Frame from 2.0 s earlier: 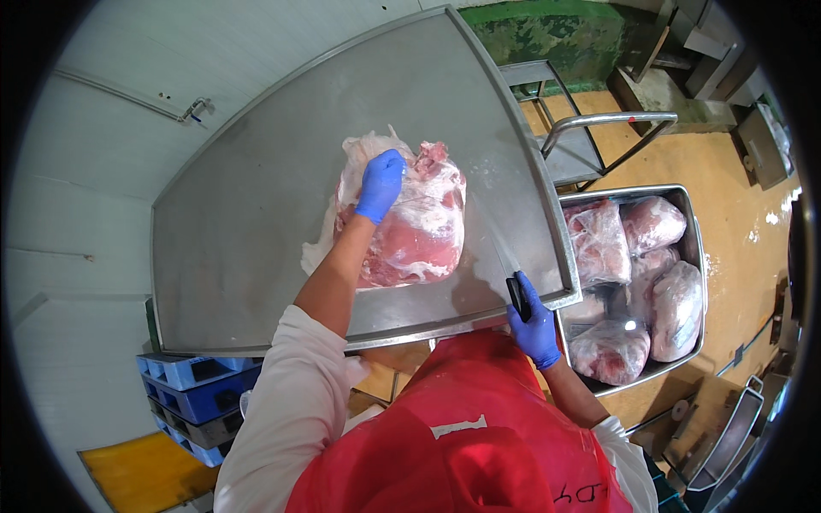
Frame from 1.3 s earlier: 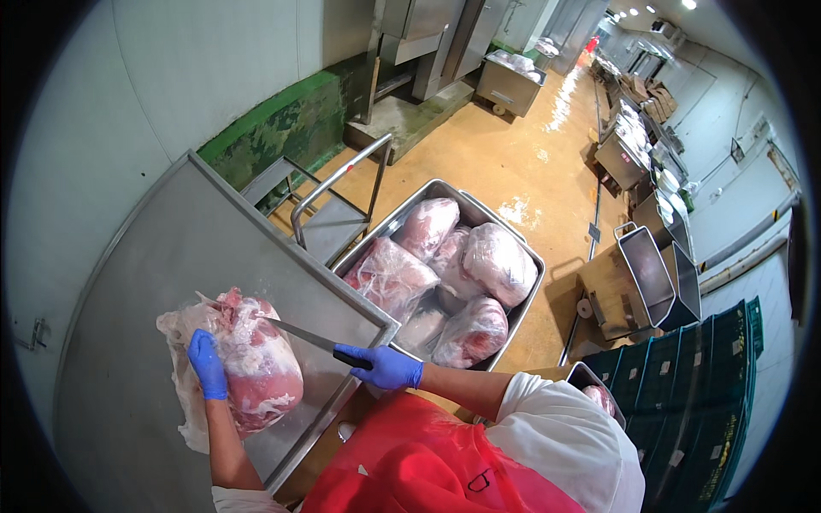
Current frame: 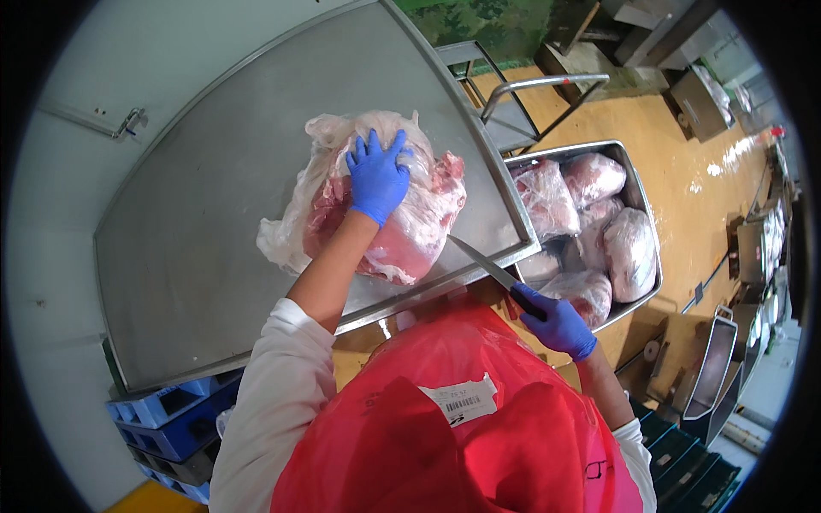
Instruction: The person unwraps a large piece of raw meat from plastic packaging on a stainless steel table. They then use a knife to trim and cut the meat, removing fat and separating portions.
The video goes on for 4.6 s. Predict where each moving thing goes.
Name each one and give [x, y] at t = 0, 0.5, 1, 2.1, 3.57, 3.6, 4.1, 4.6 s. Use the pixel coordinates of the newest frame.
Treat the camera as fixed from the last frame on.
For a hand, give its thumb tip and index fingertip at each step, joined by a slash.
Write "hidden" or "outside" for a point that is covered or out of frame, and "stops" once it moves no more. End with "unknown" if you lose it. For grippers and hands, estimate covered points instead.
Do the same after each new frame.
large piece of raw meat: [391, 218] [387, 229] [396, 228] [369, 230] [375, 225] [375, 224] [368, 214] [358, 218]
clear plastic meat wrapping: [323, 167] [361, 155] [376, 153] [358, 151] [344, 136] [345, 136] [351, 122] [341, 135]
black-handled butcher knife: [498, 273] [526, 250] [509, 224] [455, 255] [477, 238] [477, 235] [469, 219] [469, 219]
left hand: [401, 159]/[396, 129] [412, 158]/[390, 129] [383, 158]/[355, 136] [333, 163]/[313, 153] [385, 157]/[382, 155] [386, 156]/[383, 155] [389, 145]/[376, 148] [391, 138]/[382, 146]
right hand: [525, 317]/[518, 285] [562, 300]/[555, 265] [550, 255]/[534, 230] [470, 299]/[475, 268] [486, 277]/[496, 250] [485, 276]/[495, 249] [371, 221]/[365, 193] [369, 231]/[359, 203]

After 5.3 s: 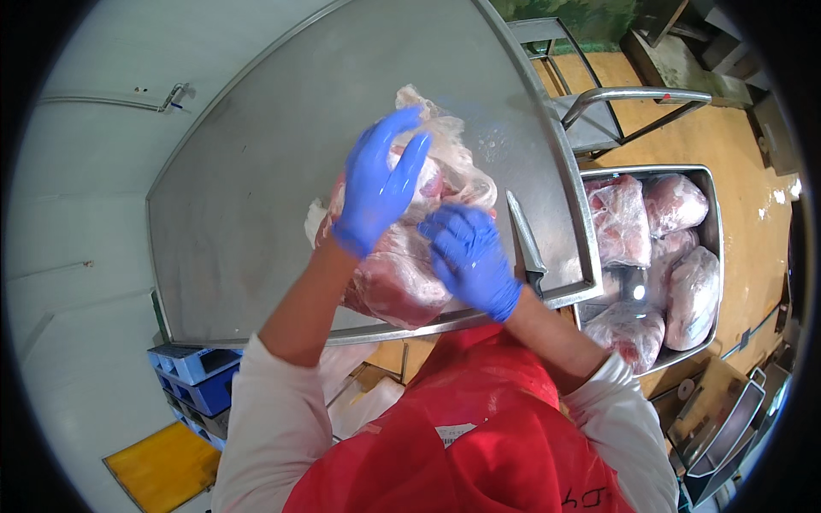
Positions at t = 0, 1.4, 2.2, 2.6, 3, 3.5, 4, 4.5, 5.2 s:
large piece of raw meat: [405, 246] [388, 227] [397, 234] [413, 229] [420, 212] [419, 215] [410, 221] stops
clear plastic meat wrapping: [443, 147] [475, 204] [460, 133] stops
black-handled butcher knife: [527, 244] [527, 244] [523, 254] [528, 256] [579, 306] [520, 296] [498, 242] [509, 289] [513, 324]
left hand: [449, 161]/[433, 128] [440, 243]/[392, 202] [416, 243]/[402, 209] [407, 235]/[386, 202] [349, 176]/[324, 161] [354, 167]/[324, 168] [357, 175]/[337, 181] [347, 165]/[335, 171] [348, 164]/[336, 169]
right hand: [431, 253]/[425, 223] [449, 267]/[455, 262] [510, 297]/[519, 278] [533, 304]/[545, 288] [576, 349]/[586, 320] [552, 370]/[533, 342] [517, 292]/[499, 265] [542, 337]/[520, 305] [544, 391]/[541, 359]

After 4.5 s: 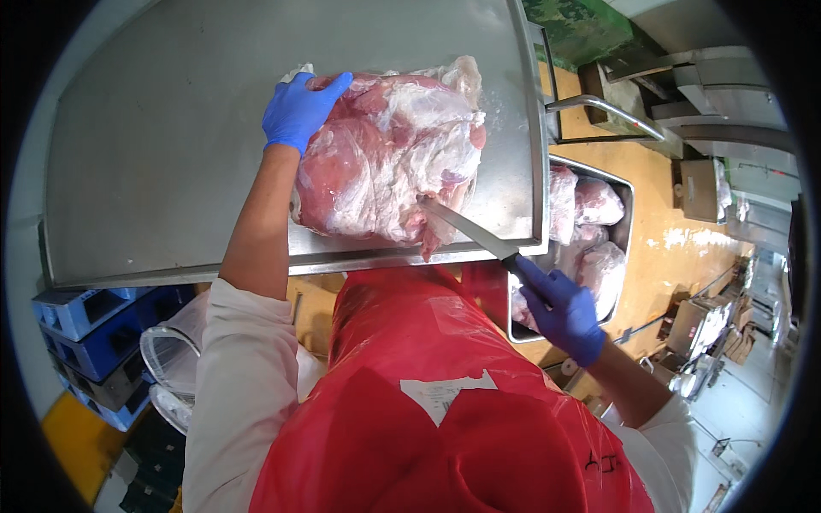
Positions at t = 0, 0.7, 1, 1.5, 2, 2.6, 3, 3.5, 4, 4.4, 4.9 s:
large piece of raw meat: [387, 158] [381, 154] [380, 152] [379, 152] [376, 139] [382, 145] [376, 142] [374, 144] [390, 149] [391, 145] [367, 143]
black-handled butcher knife: [493, 245] [492, 282] [505, 269] [472, 262] [443, 254] [505, 235] [467, 244] [513, 250] [517, 203] [484, 231] [494, 255]
left hand: [350, 79]/[319, 82] [347, 78]/[319, 81] [359, 85]/[324, 88] [351, 91]/[309, 92] [330, 87]/[289, 90] [382, 74]/[345, 71] [373, 77]/[335, 74] [356, 75]/[328, 81] [377, 80]/[344, 78] [369, 83]/[335, 84] [333, 78]/[314, 91]
right hand: [527, 291]/[520, 259] [520, 339]/[525, 310] [532, 318]/[532, 286] [480, 311]/[491, 281] [439, 292]/[457, 270] [529, 282]/[529, 249] [466, 291]/[483, 260] [516, 304]/[529, 271] [546, 246]/[547, 227] [483, 275]/[499, 245] [505, 299]/[515, 271]

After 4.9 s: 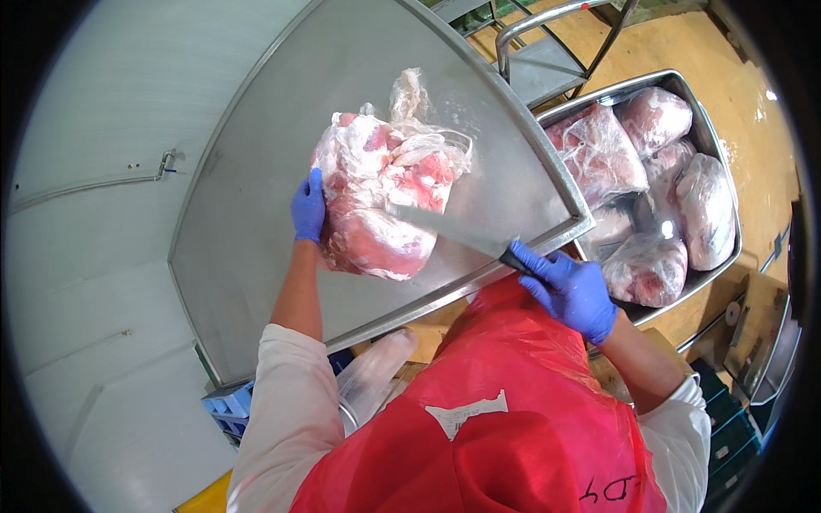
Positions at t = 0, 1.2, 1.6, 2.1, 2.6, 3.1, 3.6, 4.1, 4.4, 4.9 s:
large piece of raw meat: [380, 196] [379, 192] [381, 197] [384, 200] [390, 200] [395, 210] [376, 232] [385, 233] [397, 235] [435, 246]
clear plastic meat wrapping: [412, 109] [412, 109] [412, 109] [412, 109] [410, 105] [384, 113] [376, 142] [377, 144] [368, 148] [350, 171]
black-handled butcher knife: [477, 240] [475, 194] [460, 209] [535, 238] [540, 256] [524, 227] [501, 235] [456, 198] [428, 192] [449, 222]
left hand: [315, 171]/[319, 183] [330, 164]/[320, 166] [323, 178]/[314, 178] [400, 143]/[378, 125] [403, 124]/[403, 135] [351, 142]/[353, 143] [346, 176]/[324, 158] [356, 168]/[335, 155] [357, 171]/[343, 159] [375, 197]/[364, 174]
right hand: [527, 280]/[517, 244] [512, 235]/[502, 199] [477, 252]/[479, 216] [551, 292]/[561, 260] [558, 304]/[566, 267] [559, 277]/[557, 236] [548, 276]/[534, 238] [509, 237]/[489, 195] [477, 232]/[463, 189] [491, 301]/[476, 244]

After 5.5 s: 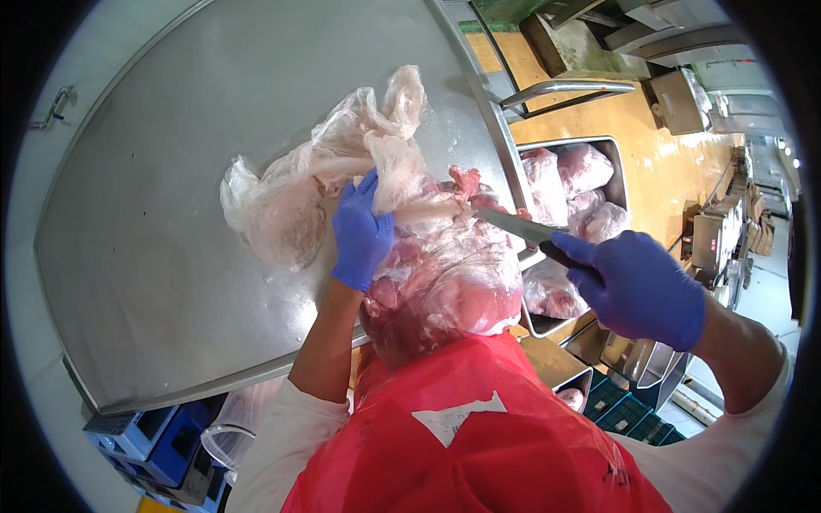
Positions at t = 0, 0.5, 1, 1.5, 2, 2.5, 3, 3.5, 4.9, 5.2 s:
large piece of raw meat: [443, 272] [438, 272] [430, 273] [431, 266] [439, 264] [439, 264] [440, 260] [436, 266] [447, 256] [448, 250]
black-handled butcher knife: [531, 233] [512, 259] [547, 280] [543, 258] [556, 229] [550, 230] [536, 245] [549, 283] [549, 277] [546, 226]
left hand: [383, 203]/[383, 170] [371, 198]/[371, 171] [339, 200]/[341, 176] [340, 197]/[346, 183] [354, 191]/[356, 178] [355, 182]/[362, 168] [360, 180]/[368, 167] [354, 185]/[356, 174] [338, 196]/[349, 187] [330, 200]/[341, 185]
right hand: [578, 280]/[565, 246] [528, 313]/[529, 276] [583, 328]/[576, 294] [591, 315]/[569, 279] [626, 273]/[599, 239] [627, 277]/[597, 244] [608, 307]/[577, 262] [581, 339]/[576, 295] [583, 323]/[578, 292] [599, 255]/[581, 238]

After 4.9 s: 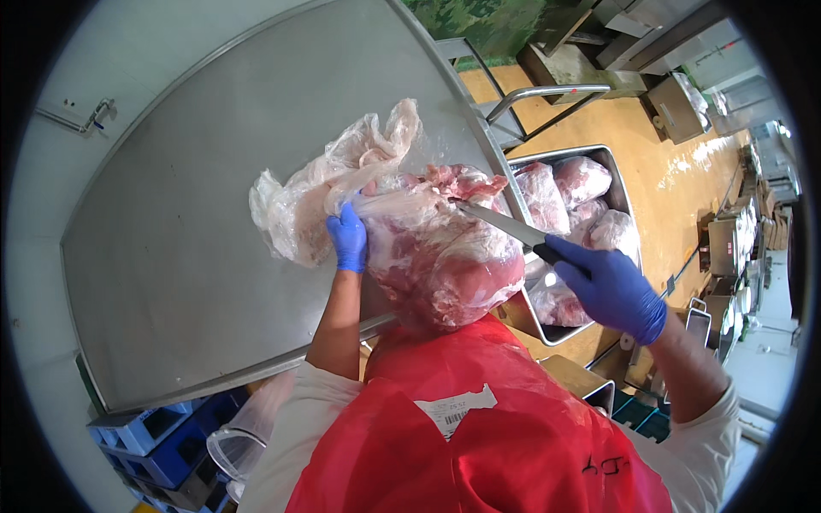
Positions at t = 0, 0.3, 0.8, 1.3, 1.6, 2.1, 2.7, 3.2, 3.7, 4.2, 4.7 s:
large piece of raw meat: [445, 250] [444, 242] [447, 225] [456, 223] [463, 228] [474, 235] [476, 231] [476, 234] [442, 217] [411, 185] [419, 164]
clear plastic meat wrapping: [331, 180] [330, 184] [332, 185] [337, 176] [340, 180] [333, 191] [332, 194] [332, 194] [332, 194] [332, 194] [306, 209]
black-handled butcher knife: [521, 232] [510, 187] [476, 202] [525, 250] [545, 263] [557, 236] [547, 213] [537, 185] [491, 188] [470, 151] [442, 122]
left hand: [345, 200]/[356, 195] [338, 203]/[348, 191] [356, 224]/[364, 216] [427, 208]/[415, 149] [434, 253]/[427, 173] [434, 193]/[441, 181] [406, 222]/[390, 207] [449, 280]/[415, 249] [411, 269]/[384, 250] [403, 281]/[381, 254] [388, 220]/[384, 216]
right hand: [562, 271]/[553, 246] [559, 199]/[545, 195] [504, 219]/[496, 208] [573, 295]/[566, 269] [585, 305]/[579, 279] [597, 284]/[593, 251] [605, 248]/[587, 216] [600, 179]/[572, 167] [566, 224]/[523, 179] [540, 145]/[532, 120] [527, 33]/[514, 68]

